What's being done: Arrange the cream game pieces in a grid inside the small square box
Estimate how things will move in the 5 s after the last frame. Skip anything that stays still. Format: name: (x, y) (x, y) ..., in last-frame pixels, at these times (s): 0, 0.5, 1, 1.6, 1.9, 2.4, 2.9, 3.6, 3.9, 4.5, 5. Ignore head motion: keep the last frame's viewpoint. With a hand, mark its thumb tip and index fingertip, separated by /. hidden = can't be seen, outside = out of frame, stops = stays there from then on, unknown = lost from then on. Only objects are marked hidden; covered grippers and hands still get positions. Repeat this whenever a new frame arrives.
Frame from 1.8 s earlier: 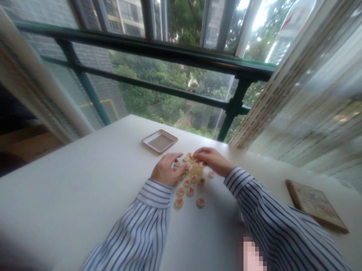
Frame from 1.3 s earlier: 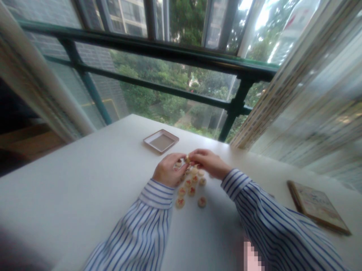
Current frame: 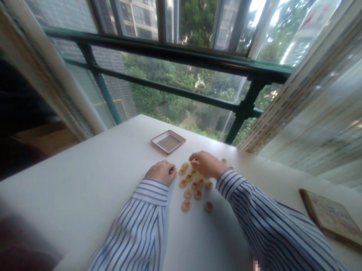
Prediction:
round cream game piece with dark character: hidden (186, 164) (186, 164) (185, 155) (185, 157) (185, 159) (181, 162) (183, 163) stops
left hand: (175, 171)/(176, 172) (176, 172)/(177, 172) (172, 167)/(175, 160) (182, 164)/(181, 152) (186, 163)/(186, 154) (186, 163)/(186, 157) (185, 163)/(183, 161) (186, 164)/(182, 164) (186, 164)/(182, 163) (187, 161)/(187, 157) (187, 161)/(189, 157)
right hand: (195, 164)/(190, 161) (188, 167)/(184, 165) (187, 167)/(184, 165) (187, 156)/(185, 156) (189, 156)/(186, 157) (192, 157)/(189, 159) (202, 157)/(199, 158) (211, 172)/(208, 172) (209, 175)/(208, 172) stops

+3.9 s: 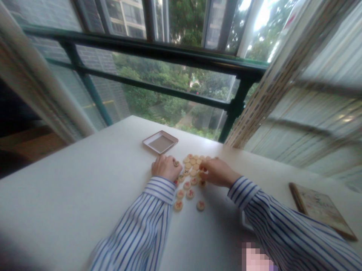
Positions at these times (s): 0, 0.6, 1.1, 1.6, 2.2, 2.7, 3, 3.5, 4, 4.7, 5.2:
round cream game piece with dark character: (201, 172) (200, 172) (201, 172) (201, 163) (199, 164) (198, 165) (198, 165) (201, 166) (214, 173) (240, 188) (251, 191)
left hand: (178, 164)/(175, 163) (179, 161)/(179, 157) (179, 161)/(182, 157) (187, 163)/(189, 158) (200, 171)/(199, 161) (197, 171)/(198, 163) (197, 171)/(197, 163) (201, 172)/(201, 161) (214, 181)/(215, 170) (239, 194)/(241, 184) (251, 198)/(252, 189)
right hand: (202, 174)/(201, 171) (202, 175)/(202, 175) (204, 174)/(201, 174) (203, 165)/(200, 168) (202, 164)/(199, 169) (204, 163)/(200, 168) (209, 163)/(204, 164) (221, 164)/(214, 163) (245, 177)/(235, 173) (267, 195)/(256, 187) (273, 199)/(261, 191)

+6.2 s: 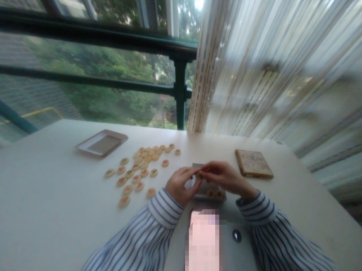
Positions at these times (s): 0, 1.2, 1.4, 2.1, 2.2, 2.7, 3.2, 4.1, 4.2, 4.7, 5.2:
left hand: (199, 181)/(201, 170) (198, 176)/(197, 174) (195, 173)/(194, 170) (196, 173)/(195, 170) (196, 173)/(196, 171) (196, 173)/(195, 174) (196, 173)/(194, 171) (198, 174)/(196, 173) (198, 174)/(197, 174) (200, 176)/(198, 174) (198, 173)/(196, 172)

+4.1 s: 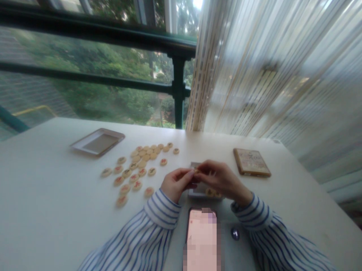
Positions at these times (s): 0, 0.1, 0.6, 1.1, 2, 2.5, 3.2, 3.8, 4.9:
round cream game piece with dark character: (196, 172) (197, 172) (199, 174) (198, 172) (197, 174) (200, 180) (199, 188) (200, 190) (200, 191)
left hand: (196, 173)/(194, 172) (196, 173)/(195, 173) (198, 175)/(196, 173) (196, 172)/(194, 171) (195, 173)/(194, 173) (191, 174)/(189, 173) (190, 180)/(189, 175) stops
right hand: (197, 178)/(197, 174) (197, 177)/(197, 175) (201, 171)/(198, 175) (201, 178)/(195, 170) (202, 182)/(197, 177) (204, 187)/(202, 188) (204, 192)/(204, 193) stops

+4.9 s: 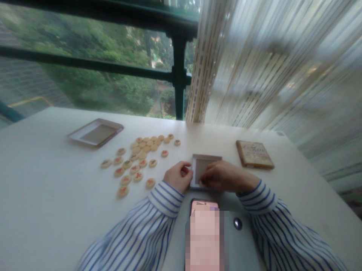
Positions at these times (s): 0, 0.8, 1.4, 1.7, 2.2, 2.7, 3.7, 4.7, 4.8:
left hand: (191, 172)/(191, 167) (191, 172)/(191, 167) (191, 172)/(191, 167) (192, 172)/(191, 167) (191, 172)/(191, 167) (192, 172)/(191, 167) (197, 183)/(200, 182) (191, 177)/(193, 169) (190, 177)/(193, 168)
right hand: (208, 183)/(204, 186) (208, 183)/(204, 187) (209, 184)/(205, 188) (208, 183)/(204, 187) (209, 183)/(204, 187) (209, 182)/(203, 184) (215, 179)/(206, 178) (222, 158)/(223, 159) (224, 159)/(224, 156)

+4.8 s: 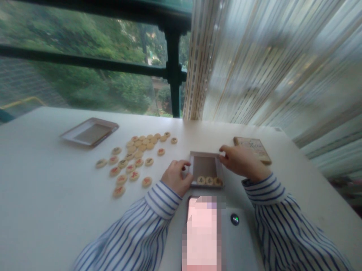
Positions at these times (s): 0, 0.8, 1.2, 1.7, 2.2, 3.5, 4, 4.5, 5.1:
round cream game piece with red character: hidden hidden hidden hidden hidden (135, 155) (134, 152) (131, 144) (131, 149)
left hand: (187, 175)/(190, 166) (187, 175)/(191, 168) (189, 172)/(191, 165) (181, 159)/(181, 154) (128, 141)/(128, 139) (115, 150)/(120, 147) (117, 150)/(121, 147) (130, 154)/(129, 144) (134, 155)/(134, 146)
right hand: (221, 156)/(221, 153) (222, 160)/(222, 159) (219, 154)/(219, 149) (217, 153)/(217, 155) (207, 154)/(207, 156) (142, 157)/(140, 159) (139, 156)/(134, 156) (131, 147)/(133, 146) (132, 148)/(134, 150)

